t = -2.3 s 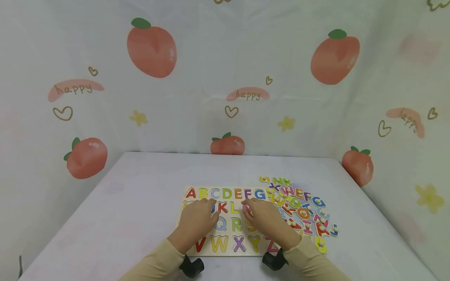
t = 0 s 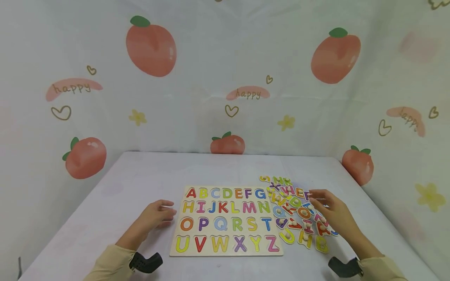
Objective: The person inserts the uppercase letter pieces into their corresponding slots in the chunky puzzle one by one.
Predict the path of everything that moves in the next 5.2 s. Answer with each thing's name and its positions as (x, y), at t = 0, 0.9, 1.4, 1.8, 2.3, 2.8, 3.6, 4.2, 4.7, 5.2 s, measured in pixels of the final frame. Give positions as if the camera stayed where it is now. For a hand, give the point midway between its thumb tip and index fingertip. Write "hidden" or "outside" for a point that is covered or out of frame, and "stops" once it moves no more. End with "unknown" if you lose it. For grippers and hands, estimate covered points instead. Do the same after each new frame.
red letter A piece: (323, 228) (323, 228) (323, 228) (321, 228) (321, 228) (321, 228) (308, 200) (255, 184) (217, 189) (195, 189)
right hand: (309, 196) (323, 218) (326, 224) (322, 227) (322, 231) (321, 232) (308, 205) (255, 187) (216, 191) (193, 191)

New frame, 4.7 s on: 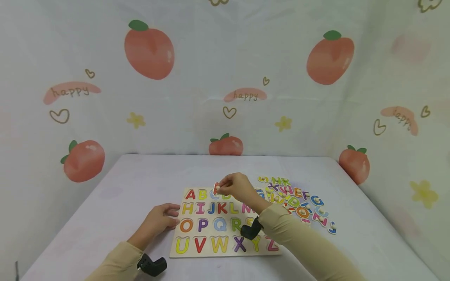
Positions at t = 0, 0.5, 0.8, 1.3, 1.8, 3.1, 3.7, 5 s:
red letter A piece: (217, 189) (194, 190) (189, 192) stops
right hand: (216, 191) (193, 192) (187, 194) (187, 196) (187, 197) (233, 178) (282, 178) (311, 189)

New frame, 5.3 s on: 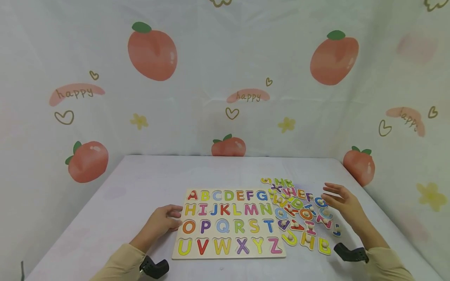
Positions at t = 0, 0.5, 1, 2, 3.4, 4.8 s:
yellow letter B piece: (324, 246) (324, 246) (324, 246) (324, 246) (250, 185) (203, 194)
right hand: (324, 191) (328, 197) (321, 222) (322, 247) (249, 186) (200, 195)

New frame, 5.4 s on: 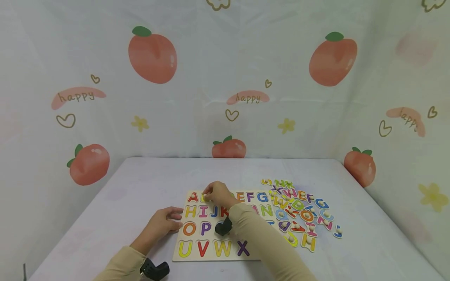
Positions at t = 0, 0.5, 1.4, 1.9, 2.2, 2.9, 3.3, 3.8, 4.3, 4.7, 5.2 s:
light blue letter C piece: (325, 215) (325, 215) (325, 215) (325, 215) (325, 215) (325, 215) (326, 214) (325, 213) (320, 204) (300, 194) (266, 187)
right hand: (201, 198) (201, 198) (244, 180) (292, 185) (319, 194) (326, 211) (326, 215) (326, 216) (321, 209) (300, 198) (266, 191)

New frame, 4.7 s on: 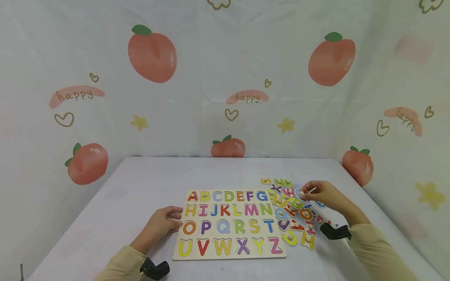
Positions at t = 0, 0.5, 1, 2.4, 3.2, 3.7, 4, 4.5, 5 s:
light blue letter C piece: (300, 193) (266, 186) (239, 186) (217, 195) stops
right hand: (299, 197) (266, 190) (238, 189) (214, 197) (217, 193) (244, 179) (270, 176) (295, 188) (298, 201)

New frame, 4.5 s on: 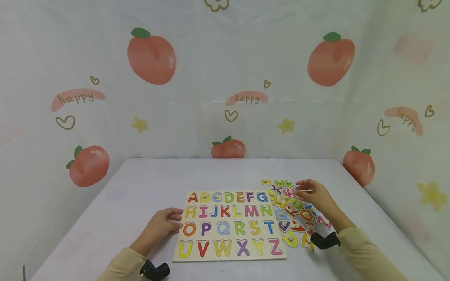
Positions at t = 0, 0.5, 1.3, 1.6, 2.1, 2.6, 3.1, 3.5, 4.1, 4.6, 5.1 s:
green letter D piece: (297, 205) (297, 205) (295, 204) (295, 204) (286, 190) (258, 181) (235, 186) (228, 195) stops
right hand: (295, 189) (298, 202) (298, 207) (298, 205) (287, 192) (258, 183) (234, 188) (228, 195) (226, 199) (225, 199) (232, 186)

